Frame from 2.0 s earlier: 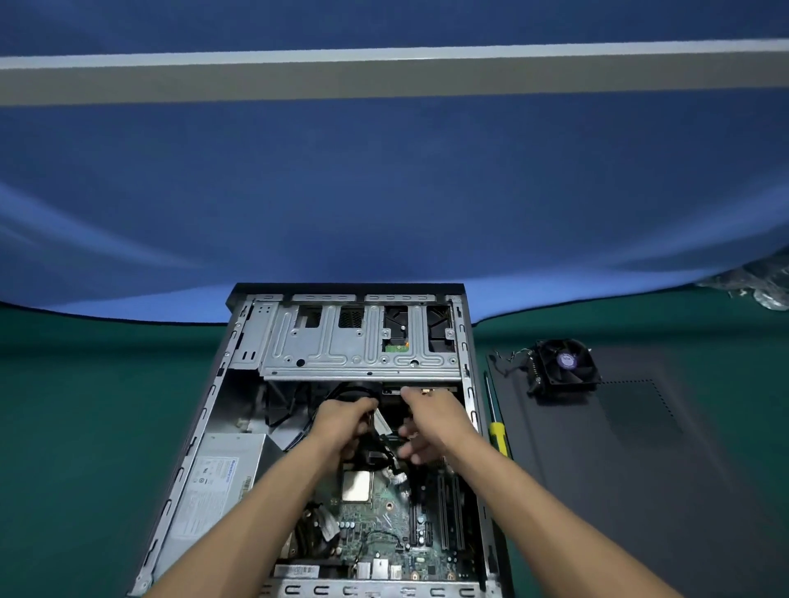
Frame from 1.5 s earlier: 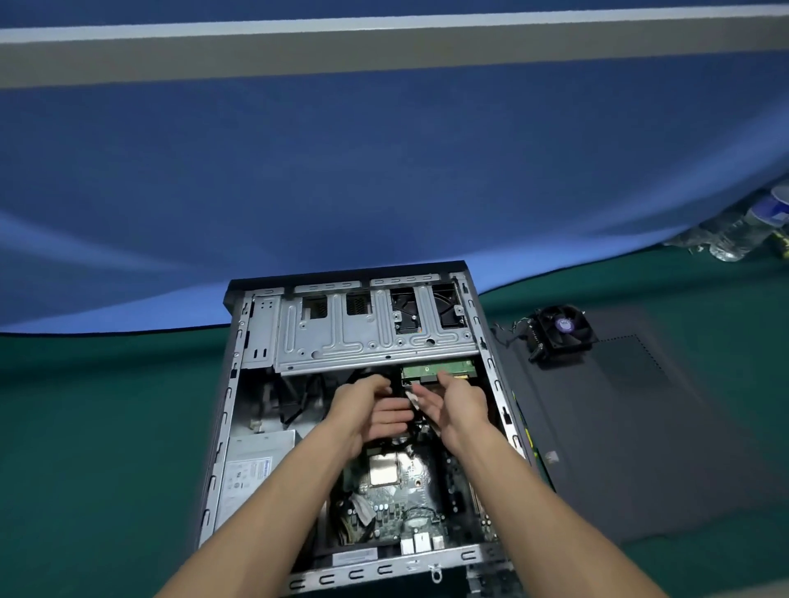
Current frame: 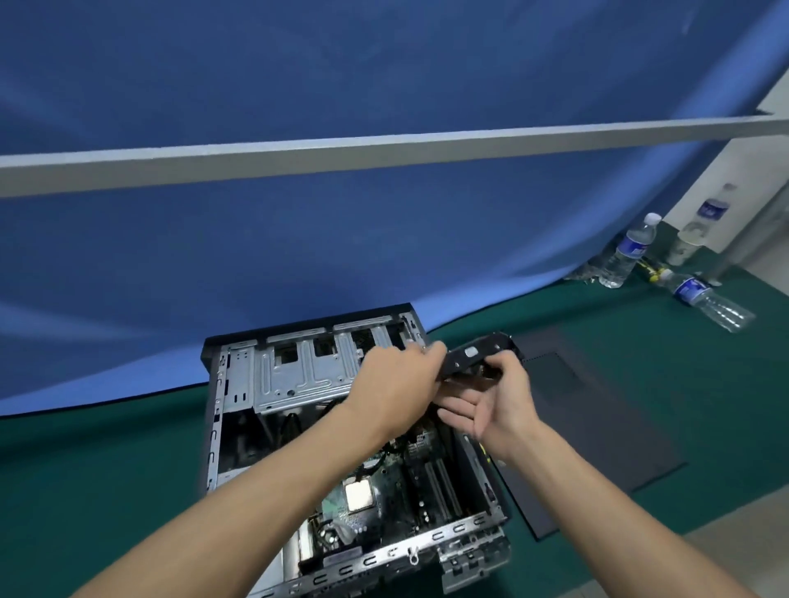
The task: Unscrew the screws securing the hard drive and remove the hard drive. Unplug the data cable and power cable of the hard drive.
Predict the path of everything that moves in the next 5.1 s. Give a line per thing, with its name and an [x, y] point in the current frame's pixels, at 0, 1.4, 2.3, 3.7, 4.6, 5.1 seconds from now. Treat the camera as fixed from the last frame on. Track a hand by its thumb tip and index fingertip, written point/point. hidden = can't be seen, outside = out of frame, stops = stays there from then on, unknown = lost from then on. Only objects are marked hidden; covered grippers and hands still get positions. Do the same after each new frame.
hard drive with blue and white label: [472, 355] [518, 395] stops
black drive power cable with white plug: hidden hidden hidden [415, 479] [415, 479] [438, 481]
left hand: [441, 367]/[432, 352] [468, 382]/[465, 389] [436, 365]/[436, 390] [385, 448]/[375, 436] [353, 419]/[344, 430] [352, 416]/[350, 427]
right hand: [477, 354]/[441, 370] [528, 394]/[525, 404] [451, 378]/[455, 384] [410, 420]/[396, 424] [406, 407]/[395, 400] [398, 424]/[369, 417]

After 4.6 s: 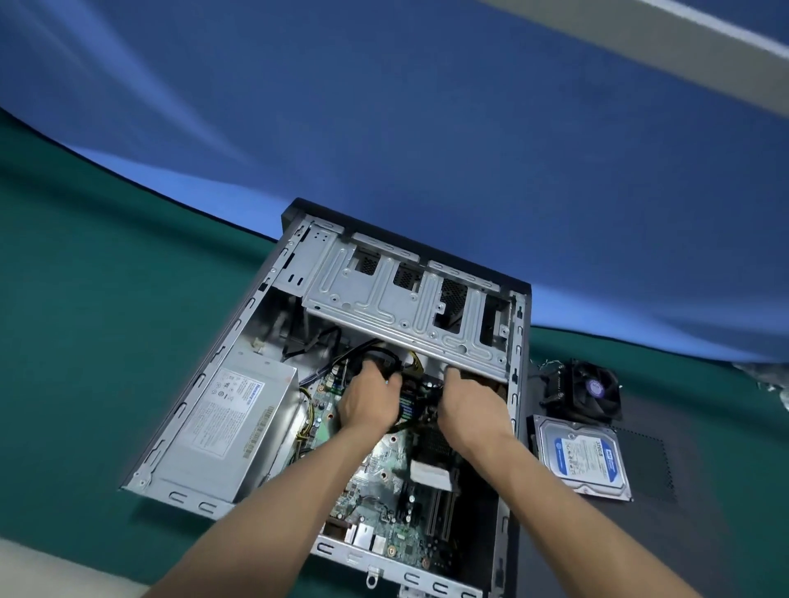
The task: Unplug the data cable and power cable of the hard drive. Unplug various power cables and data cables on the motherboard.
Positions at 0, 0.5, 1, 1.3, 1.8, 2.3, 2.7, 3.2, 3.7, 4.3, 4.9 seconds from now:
black drive power cable with white plug: [417, 423] [443, 492] [423, 492] [420, 494] [415, 493] [382, 498] [411, 401] [486, 376] [597, 412] [514, 418] [538, 406]
left hand: [394, 371]/[378, 374] [394, 364]/[386, 373] [388, 365]/[386, 368] [384, 363]/[390, 368] [394, 360]/[391, 361] [378, 358]/[366, 385] [406, 322]/[360, 332] [453, 238]/[431, 281] [554, 315]/[527, 352] [500, 371]/[494, 369] [481, 365]/[488, 366]
right hand: [457, 399]/[448, 382] [436, 406]/[411, 377] [426, 405]/[407, 376] [423, 406]/[405, 379] [422, 409]/[411, 375] [383, 422]/[385, 360] [380, 365]/[380, 375] [457, 302]/[448, 325] [650, 347]/[654, 396] [557, 401]/[554, 418] [556, 387]/[571, 396]

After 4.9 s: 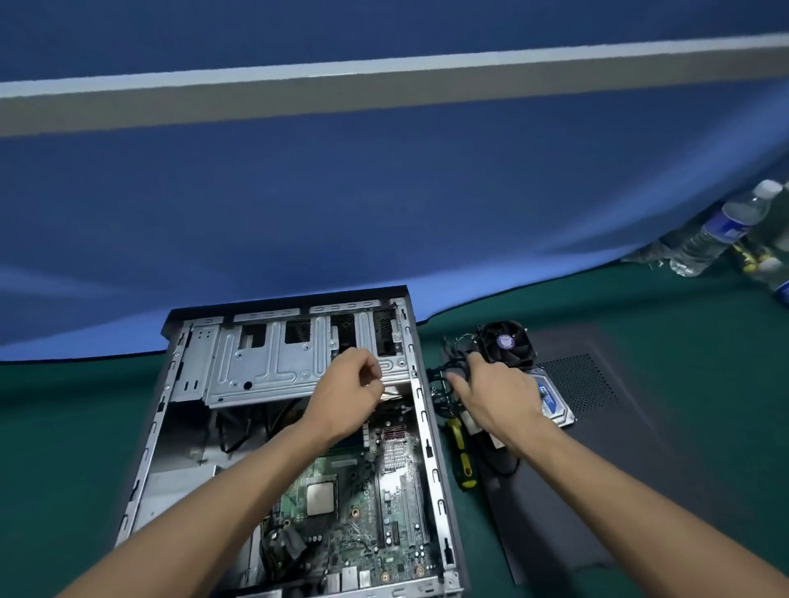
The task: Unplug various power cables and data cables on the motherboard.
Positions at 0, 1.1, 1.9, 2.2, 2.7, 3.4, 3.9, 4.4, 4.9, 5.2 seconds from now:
black drive power cable with white plug: [459, 382] [509, 423] stops
multicolored motherboard power cable with white connector: hidden [341, 396] [352, 392] [351, 392] [330, 414] [243, 391] [166, 388] [161, 388] stops
black SATA data cable: hidden [260, 422] [260, 422] [260, 422] [265, 438] [272, 462] [252, 450] [286, 463] [318, 431] [322, 429]
left hand: [376, 379]/[380, 378] [310, 460]/[314, 429] [311, 469]/[312, 425] [317, 468]/[313, 427] [302, 430]/[304, 446] [217, 412]/[214, 432] [145, 391]/[143, 425] [202, 397]/[189, 434] [278, 440]/[276, 443] [277, 450]/[288, 438]
right hand: [448, 365]/[470, 364] [338, 408]/[351, 428] [337, 401]/[360, 417] [338, 396]/[360, 413] [331, 433]/[356, 456] [281, 440]/[278, 446] [254, 450]/[247, 445] [305, 440]/[300, 449] [395, 415]/[394, 419] [401, 413]/[399, 413]

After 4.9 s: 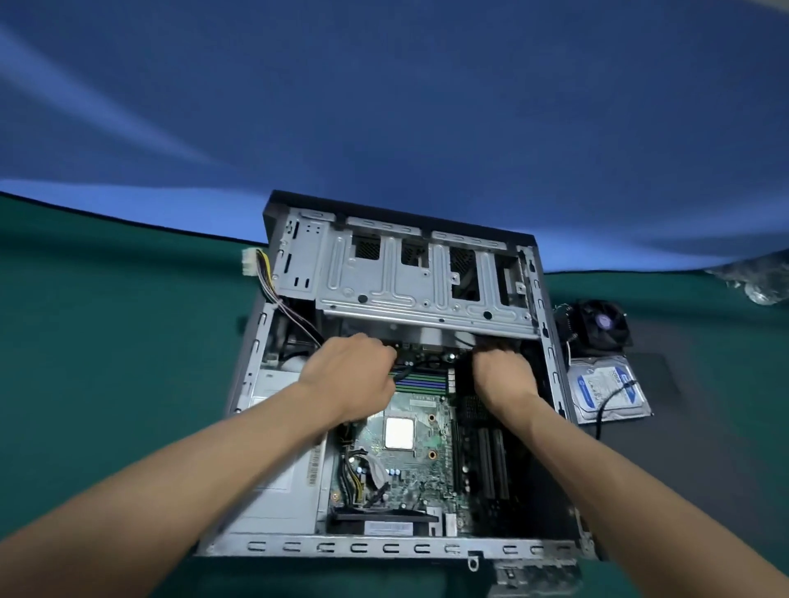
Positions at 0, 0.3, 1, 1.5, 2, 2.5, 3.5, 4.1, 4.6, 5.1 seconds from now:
black SATA data cable: [413, 366] [411, 365] [424, 359] [438, 362] [424, 305] [314, 248] [234, 230] [238, 283] stops
yellow and black CPU power cable: hidden hidden hidden hidden hidden hidden hidden hidden [350, 460] [337, 398]
left hand: [389, 366]/[379, 368] [384, 376]/[386, 365] [379, 378]/[374, 379] [386, 375]/[388, 360] [402, 324]/[369, 356] [239, 236]/[245, 270] [273, 335]/[274, 333] [351, 372]/[335, 379] [386, 408]/[376, 416] [379, 450]/[377, 458]
right hand: [489, 369]/[481, 372] [488, 367]/[480, 367] [498, 364]/[489, 355] [439, 363]/[444, 367] [426, 328]/[426, 349] [277, 321]/[270, 330] [210, 288]/[238, 304] [378, 327]/[386, 365] [441, 468]/[435, 466] [439, 478]/[443, 476]

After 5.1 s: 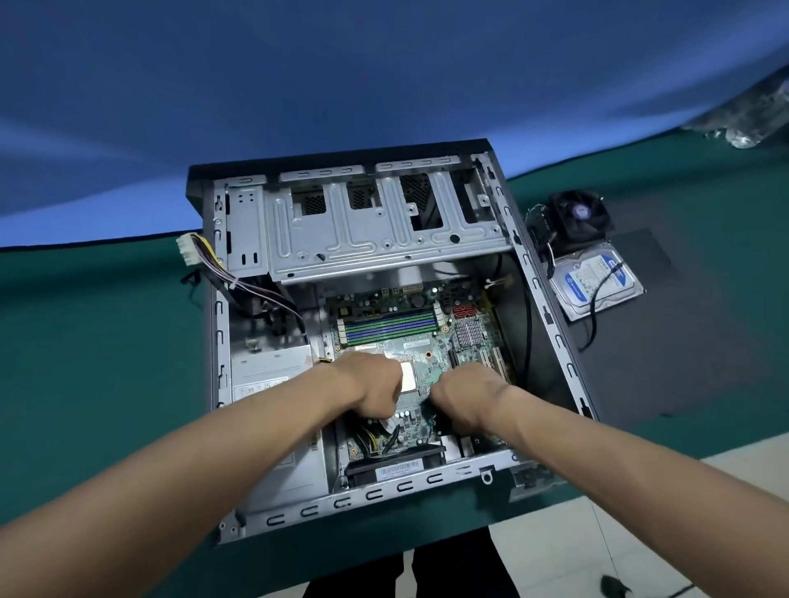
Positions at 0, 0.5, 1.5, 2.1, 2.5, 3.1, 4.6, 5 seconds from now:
yellow and black CPU power cable: [328, 363] [327, 362] [335, 369] [341, 376] [341, 375] [351, 366] [353, 369] hidden
left hand: [382, 399]/[383, 406] [379, 398]/[374, 408] [366, 433]/[353, 451] [359, 444]/[369, 458] [358, 447]/[373, 461] [398, 422]/[398, 409] [385, 418]/[381, 430] [392, 359]/[381, 377]
right hand: [448, 408]/[451, 405] [454, 411]/[452, 413] [444, 412]/[432, 404] [441, 413]/[438, 407] [442, 415]/[445, 416] [441, 416]/[444, 418] [445, 409]/[444, 419] [445, 385]/[450, 383]

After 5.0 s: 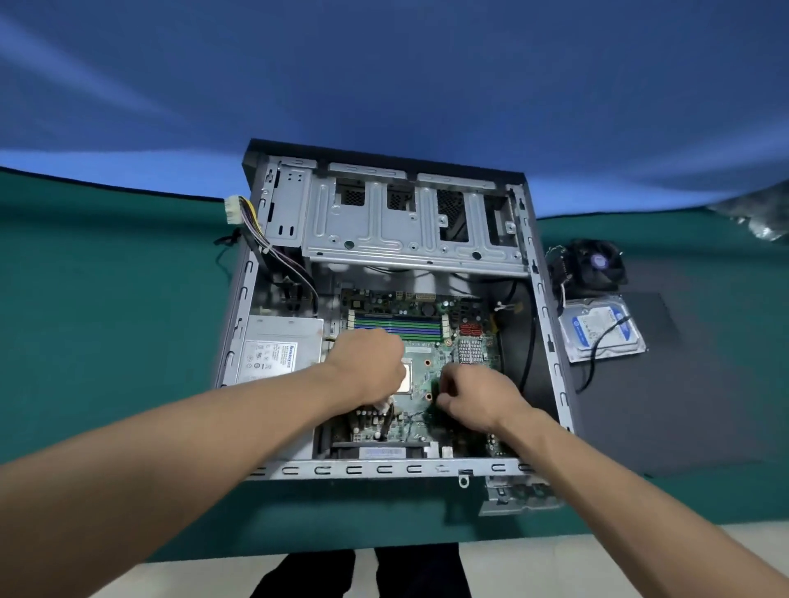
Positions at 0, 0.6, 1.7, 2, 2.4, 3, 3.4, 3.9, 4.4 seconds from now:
left hand: [394, 355]/[381, 368] [373, 331]/[364, 350] stops
right hand: [439, 394]/[444, 392] [487, 334]/[481, 315] [486, 325]/[488, 327] [496, 338]/[488, 317] [494, 342]/[493, 325] [487, 313]/[487, 328] [484, 307]/[484, 315] [484, 311]/[478, 319] [482, 310]/[475, 314]

